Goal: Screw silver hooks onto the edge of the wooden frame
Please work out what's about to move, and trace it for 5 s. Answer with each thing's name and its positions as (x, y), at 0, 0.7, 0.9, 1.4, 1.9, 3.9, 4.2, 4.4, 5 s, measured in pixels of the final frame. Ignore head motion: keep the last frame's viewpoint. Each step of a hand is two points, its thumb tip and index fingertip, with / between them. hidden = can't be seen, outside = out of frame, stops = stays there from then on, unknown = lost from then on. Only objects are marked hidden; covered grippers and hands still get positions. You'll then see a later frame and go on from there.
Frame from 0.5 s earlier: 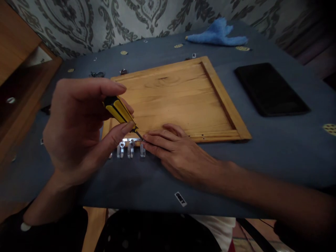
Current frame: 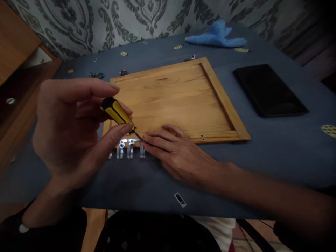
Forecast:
left hand: (135, 131)/(115, 81) (134, 131)/(109, 81) (132, 128)/(125, 84) (133, 133)/(118, 87) (134, 135)/(108, 84) (134, 130)/(113, 84) unknown

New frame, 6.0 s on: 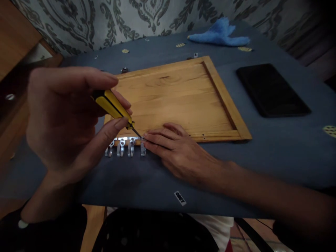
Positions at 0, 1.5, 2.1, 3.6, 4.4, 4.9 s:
yellow and black screwdriver: (117, 111) hidden (122, 113) hidden (124, 117) (121, 118)

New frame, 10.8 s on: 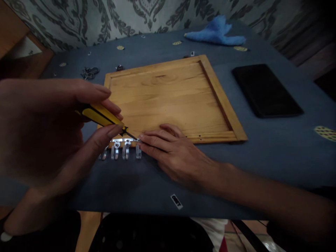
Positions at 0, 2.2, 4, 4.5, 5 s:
yellow and black screwdriver: (107, 120) (86, 107) hidden (97, 129) (98, 122)
left hand: (115, 129)/(111, 97) (116, 116)/(107, 77) unknown

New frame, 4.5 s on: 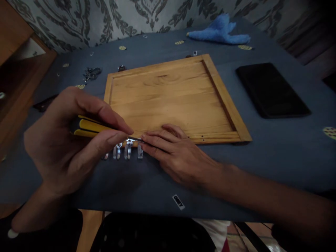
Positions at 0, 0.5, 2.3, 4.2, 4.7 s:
yellow and black screwdriver: (101, 130) (101, 123) (112, 124) (105, 124) (108, 125)
left hand: (116, 126)/(117, 123) (124, 121)/(110, 104) (127, 133)/(122, 102) (119, 135)/(117, 93) unknown

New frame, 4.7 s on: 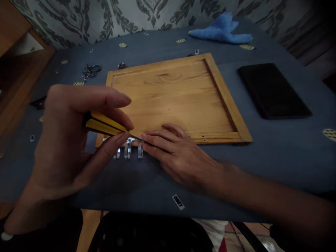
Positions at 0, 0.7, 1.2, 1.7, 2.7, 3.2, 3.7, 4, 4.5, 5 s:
yellow and black screwdriver: (109, 124) (113, 124) (112, 122) (120, 135) (129, 149) (129, 149) (30, 95) hidden hidden hidden

